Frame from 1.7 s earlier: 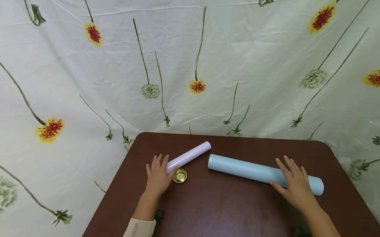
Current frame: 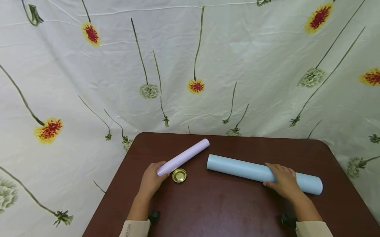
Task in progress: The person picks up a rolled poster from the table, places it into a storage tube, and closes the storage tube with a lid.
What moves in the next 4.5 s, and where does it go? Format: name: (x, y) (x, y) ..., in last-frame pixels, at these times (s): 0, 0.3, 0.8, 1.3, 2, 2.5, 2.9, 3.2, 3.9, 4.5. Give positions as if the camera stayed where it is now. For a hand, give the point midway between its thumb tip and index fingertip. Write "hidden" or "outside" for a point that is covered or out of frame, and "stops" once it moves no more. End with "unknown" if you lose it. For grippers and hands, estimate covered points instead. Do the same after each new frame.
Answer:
light blue storage tube: (264, 173) (263, 173) (265, 174) (268, 172) (272, 169) (273, 169) (272, 169) (272, 170) (272, 174) hidden
left hand: (160, 168) (159, 165) (155, 162) (146, 160) (143, 160) (144, 160) (145, 159) (145, 159) stops
right hand: (256, 174) (257, 174) (258, 174) (263, 173) (268, 171) (269, 171) (268, 171) (268, 172) (266, 175) unknown

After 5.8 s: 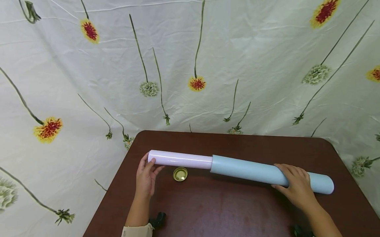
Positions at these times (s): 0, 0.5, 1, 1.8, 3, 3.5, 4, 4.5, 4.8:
light blue storage tube: (271, 174) (269, 174) (267, 175) (264, 175) (261, 175) (259, 175) stops
left hand: (146, 155) (147, 155) (149, 155) (150, 155) (155, 156) (157, 158) (159, 159) (162, 160) (164, 160)
right hand: (265, 175) (263, 175) (262, 176) (260, 176) (256, 176) unknown

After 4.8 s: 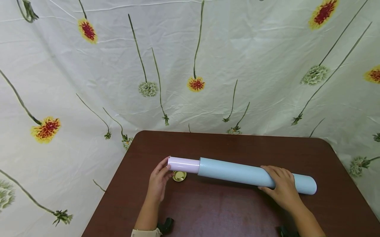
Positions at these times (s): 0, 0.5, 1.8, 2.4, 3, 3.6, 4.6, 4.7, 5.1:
rolled lavender poster: (184, 165) (185, 166) (187, 168) (189, 169) (190, 171) (191, 173) (193, 175) (193, 175) hidden
left hand: (163, 161) (165, 161) (170, 164) (173, 165) (177, 168) (178, 170) (184, 172) stops

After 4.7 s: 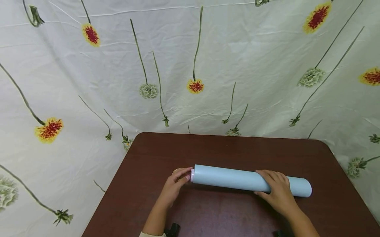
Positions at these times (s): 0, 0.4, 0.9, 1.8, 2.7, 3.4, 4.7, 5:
round gold lid: (178, 171) (178, 171) (178, 171) (178, 171) (180, 175) (180, 176) (187, 173) (189, 173)
left hand: (184, 172) (185, 173) (185, 175) (179, 172) (175, 175) (176, 176) (184, 172) (185, 173)

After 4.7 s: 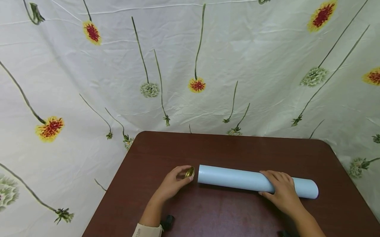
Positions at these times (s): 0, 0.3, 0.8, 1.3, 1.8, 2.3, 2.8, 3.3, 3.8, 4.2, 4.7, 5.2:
light blue storage tube: hidden (256, 181) (254, 182) (254, 183) (251, 182) (247, 183) (246, 184) (245, 183) (244, 184) (242, 183) (239, 181) (233, 178)
left hand: (185, 172) (186, 172) (187, 172) (186, 172) (186, 169) (186, 170) (192, 171) (191, 170) (189, 170) (186, 170) (182, 168) (175, 167)

